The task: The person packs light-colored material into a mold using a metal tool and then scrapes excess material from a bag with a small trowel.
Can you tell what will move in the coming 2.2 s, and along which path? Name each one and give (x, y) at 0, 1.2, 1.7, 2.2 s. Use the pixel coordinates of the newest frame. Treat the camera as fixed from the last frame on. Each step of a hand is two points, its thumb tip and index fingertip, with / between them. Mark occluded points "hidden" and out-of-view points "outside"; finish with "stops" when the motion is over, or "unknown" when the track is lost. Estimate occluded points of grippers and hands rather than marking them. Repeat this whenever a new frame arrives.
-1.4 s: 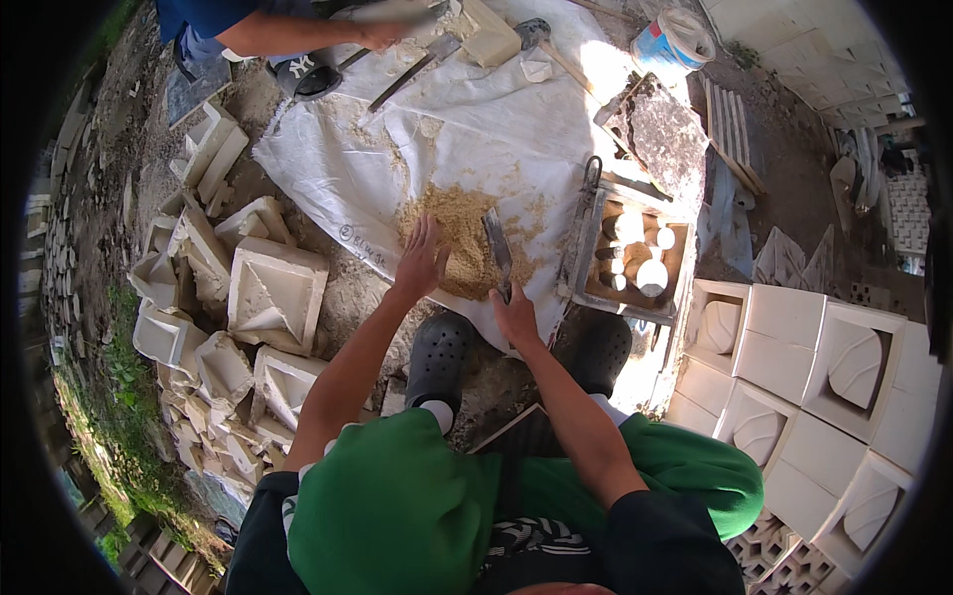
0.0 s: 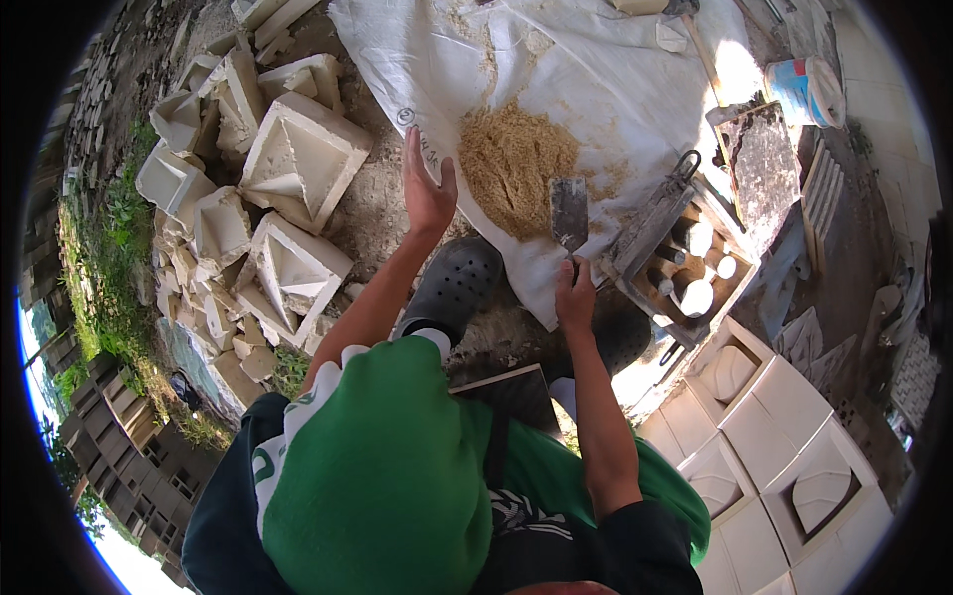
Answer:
small metal trowel: (569, 222) (533, 205) (546, 214) (651, 282)
left hand: (447, 159)/(418, 133) (521, 171)/(526, 146) (490, 150)/(492, 125) (631, 183)/(636, 160)
right hand: (564, 263)/(569, 261) (530, 219)/(528, 229) (546, 230)/(541, 232) (646, 302)/(631, 307)

